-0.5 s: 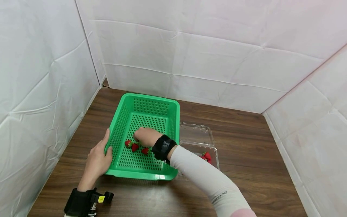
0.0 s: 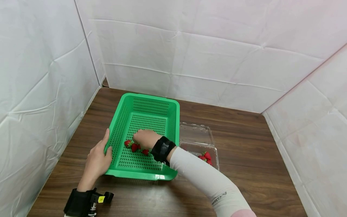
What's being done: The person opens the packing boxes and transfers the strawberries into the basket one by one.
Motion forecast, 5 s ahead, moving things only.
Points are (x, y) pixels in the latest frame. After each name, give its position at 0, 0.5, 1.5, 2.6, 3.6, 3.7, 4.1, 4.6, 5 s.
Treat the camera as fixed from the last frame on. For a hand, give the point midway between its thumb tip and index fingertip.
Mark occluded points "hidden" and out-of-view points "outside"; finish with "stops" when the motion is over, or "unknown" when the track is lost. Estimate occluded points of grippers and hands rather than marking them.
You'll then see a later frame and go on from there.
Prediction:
right hand: (143, 145) (142, 146) (157, 143) (190, 153) (184, 154) (183, 153) (183, 156) (183, 159) (185, 157)

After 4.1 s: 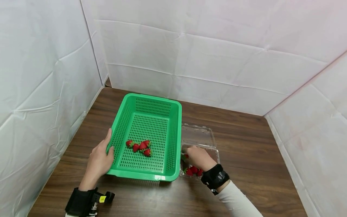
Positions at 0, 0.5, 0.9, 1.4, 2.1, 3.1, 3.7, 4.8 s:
red strawberry: (185, 156) (185, 159) (187, 159) (188, 157) (190, 152) (175, 142) (164, 140) (148, 139)
right hand: (185, 157) (184, 160) (187, 159) (185, 158) (185, 153) (174, 143) (164, 140) (152, 139)

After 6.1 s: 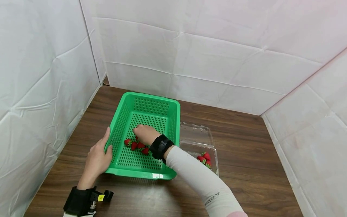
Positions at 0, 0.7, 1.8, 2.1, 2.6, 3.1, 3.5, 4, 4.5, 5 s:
right hand: (140, 135) (143, 137) (156, 135) (164, 136) (179, 143) (186, 154) (187, 164) (185, 168) stops

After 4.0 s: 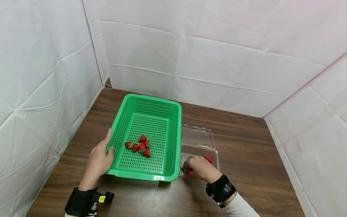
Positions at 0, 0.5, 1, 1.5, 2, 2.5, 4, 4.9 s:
red strawberry: (187, 171) (187, 171) (186, 169) (187, 161) (186, 155) (180, 149) (151, 136) (140, 134)
right hand: (185, 169) (185, 170) (185, 169) (186, 160) (186, 155) (179, 149) (154, 138) (142, 138)

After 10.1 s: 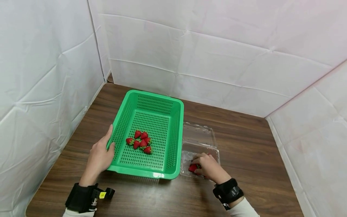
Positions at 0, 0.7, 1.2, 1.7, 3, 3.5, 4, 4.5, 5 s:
red strawberry: (193, 168) (191, 161) (189, 150) (179, 140) (154, 127) (150, 128) (149, 131) stops
right hand: (194, 166) (192, 160) (189, 150) (180, 140) (156, 129) (154, 128) (153, 130) stops

